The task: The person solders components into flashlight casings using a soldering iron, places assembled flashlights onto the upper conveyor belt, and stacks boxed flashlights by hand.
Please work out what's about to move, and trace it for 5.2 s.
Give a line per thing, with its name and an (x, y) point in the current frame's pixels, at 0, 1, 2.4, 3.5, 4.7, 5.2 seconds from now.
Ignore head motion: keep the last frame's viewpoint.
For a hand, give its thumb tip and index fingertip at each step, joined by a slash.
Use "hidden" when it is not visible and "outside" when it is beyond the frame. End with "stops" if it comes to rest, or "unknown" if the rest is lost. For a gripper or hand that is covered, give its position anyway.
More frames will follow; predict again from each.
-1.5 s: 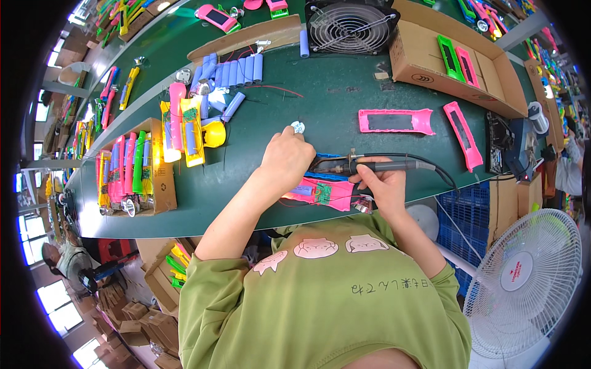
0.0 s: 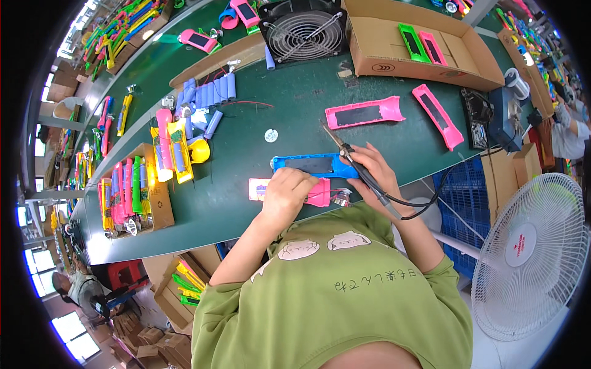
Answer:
soldering iron: (362, 172) (377, 161) (339, 187) (402, 130) (371, 145) (389, 149)
blue flashlight cover: (316, 165) (303, 167) (301, 165) (167, 45) (185, 49) (185, 49)
pink flashlight body with battery: (290, 191) (290, 192) (292, 191) (180, 49) (193, 51) (193, 51)
pink flashlight cover: (364, 113) (364, 113) (364, 113) (364, 113) (335, 128) (356, 129)
left hand: (307, 188)/(316, 180) (305, 171)/(307, 169) (309, 176)/(305, 168) (177, 80)/(157, 82) (175, 144)/(164, 146) (162, 152)/(151, 142)
right hand: (351, 179)/(353, 155) (364, 166)/(364, 157) (325, 212)/(332, 172) (397, 141)/(398, 132) (370, 146)/(364, 134) (385, 151)/(386, 137)

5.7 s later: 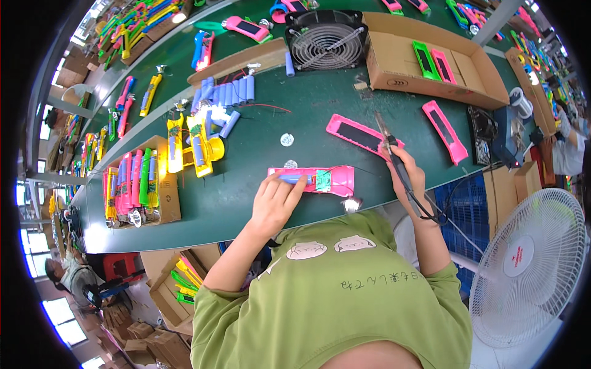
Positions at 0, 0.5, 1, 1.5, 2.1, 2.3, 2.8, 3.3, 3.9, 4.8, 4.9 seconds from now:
soldering iron: (398, 164) (388, 164) (380, 168) (383, 173) (405, 173) (403, 180) (425, 163) (384, 174) (372, 184) (372, 161) (371, 161)
green flashlight cover: hidden hidden hidden hidden (307, 110) (307, 110) (305, 115) (346, 155) (338, 161) (331, 165) (332, 165)
pink flashlight cover: (364, 137) (359, 142) (357, 145) (358, 143) (381, 144) (373, 158) (406, 120) stops
right hand: (390, 164)/(393, 147) (383, 170)/(385, 157) (386, 178)/(381, 160) (381, 180)/(379, 160) (400, 173)/(405, 161) (398, 180)/(403, 167) (414, 158)/(422, 142) (374, 181)/(377, 162) (366, 184)/(367, 171) (357, 162)/(356, 157) (358, 162)/(356, 158)

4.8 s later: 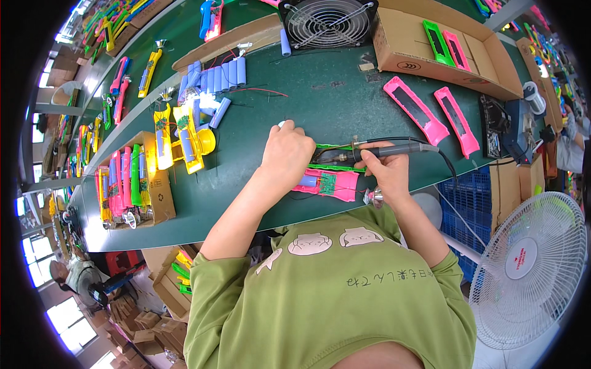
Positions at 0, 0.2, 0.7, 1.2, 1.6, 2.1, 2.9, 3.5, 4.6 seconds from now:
soldering iron: (379, 152) (378, 152) (394, 168) (393, 169) (391, 164) (413, 165) (401, 157) (359, 181) (377, 169)
green flashlight cover: (334, 158) (335, 157) (335, 158) (346, 159) (343, 158) (324, 155) (326, 155) (325, 153) (329, 151)
left hand: (302, 155)/(301, 154) (301, 154)/(300, 154) (300, 152)/(299, 152) (317, 163)/(314, 156) (334, 177)/(343, 170) (324, 160)/(327, 156) (323, 159)/(326, 157) (323, 158)/(325, 157) (287, 161)/(291, 152)
right hand: (362, 152)/(361, 147) (363, 152)/(361, 148) (383, 169)/(384, 156) (376, 180)/(384, 155) (376, 175)/(383, 148) (391, 167)/(399, 149) (384, 160)/(385, 151) (343, 199)/(357, 159) (357, 192)/(363, 154)

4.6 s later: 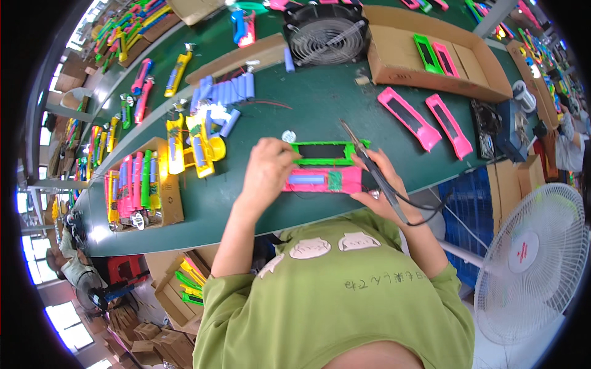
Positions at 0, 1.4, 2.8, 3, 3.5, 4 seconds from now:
soldering iron: (374, 172) (372, 161) (500, 180) (492, 170) (441, 172) (436, 166)
green flashlight cover: (329, 153) (331, 164) (337, 164) (338, 164) (337, 164) (332, 172)
left hand: (292, 167)/(295, 158) (299, 161)/(300, 163) (297, 161)/(296, 163) (299, 161)/(297, 162) (298, 195)/(307, 149) (304, 191)/(300, 165)
right hand: (356, 194)/(361, 157) (365, 160)/(364, 155) (501, 189)/(499, 184) (493, 185)/(491, 181) (434, 167)/(441, 157) (428, 156)/(436, 146)

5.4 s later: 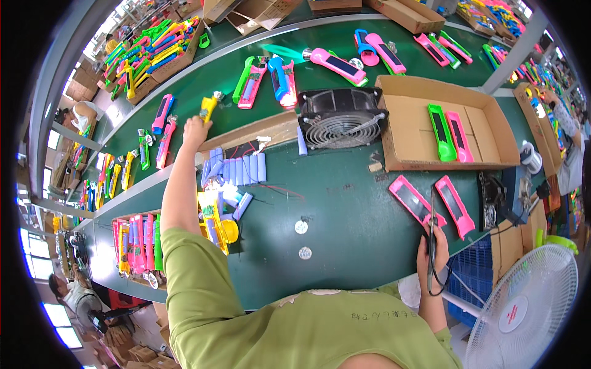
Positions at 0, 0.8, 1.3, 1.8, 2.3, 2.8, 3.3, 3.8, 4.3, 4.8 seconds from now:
soldering iron: (432, 240) (415, 249) (386, 268) (384, 251) (380, 251) (381, 254) (382, 253) (393, 266) (394, 262) (381, 264)
pink flashlight cover: (416, 203) (388, 224) (349, 261) (342, 251) (340, 251) (340, 252) (341, 252) (347, 257) (348, 256) (326, 255)
yellow flashlight body with battery: (206, 113) (316, 269) (322, 274) (322, 274) (322, 274) (322, 274) (322, 274) (322, 274) (321, 275) (315, 271)
left hand: (212, 121)/(198, 116) (337, 280)/(342, 262) (323, 259)/(324, 257) (314, 252)/(313, 252) (311, 248)/(313, 248) (312, 249)/(314, 249) (312, 248)/(314, 248) (310, 250)/(313, 249) (314, 282)/(321, 278) (336, 259)/(338, 259)
right hand: (426, 238)/(435, 225) (408, 245)/(416, 233) (376, 276)/(376, 259) (373, 253)/(373, 247) (366, 254)/(364, 248) (370, 255)/(369, 249) (368, 255)/(368, 248) (383, 271)/(389, 259) (380, 270)/(387, 252) (365, 270)/(370, 252)

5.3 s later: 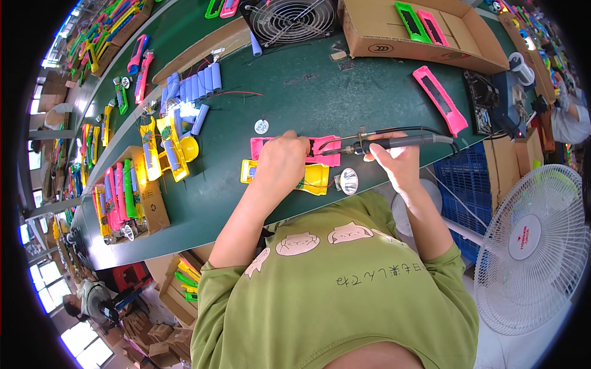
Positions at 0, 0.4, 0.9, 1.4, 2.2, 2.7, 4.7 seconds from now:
soldering iron: (382, 144) (376, 144) (366, 168) (342, 167) (415, 160) (467, 135) (375, 155)
pink flashlight cover: (296, 150) (296, 151) (295, 151) (301, 146) (306, 156) outside (198, 10)
pink flashlight cover: (440, 100) (440, 100) (440, 100) (440, 100) (440, 100) (440, 100) (330, 138)
yellow flashlight body with battery: (285, 175) (285, 175) (285, 175) (293, 173) (303, 173) outside (205, 14)
right hand: (370, 147)/(370, 136) (361, 148)/(361, 139) (345, 180)/(353, 151) (328, 191)/(333, 149) (400, 158)/(409, 144) (456, 132)/(469, 123) (367, 156)/(368, 137)

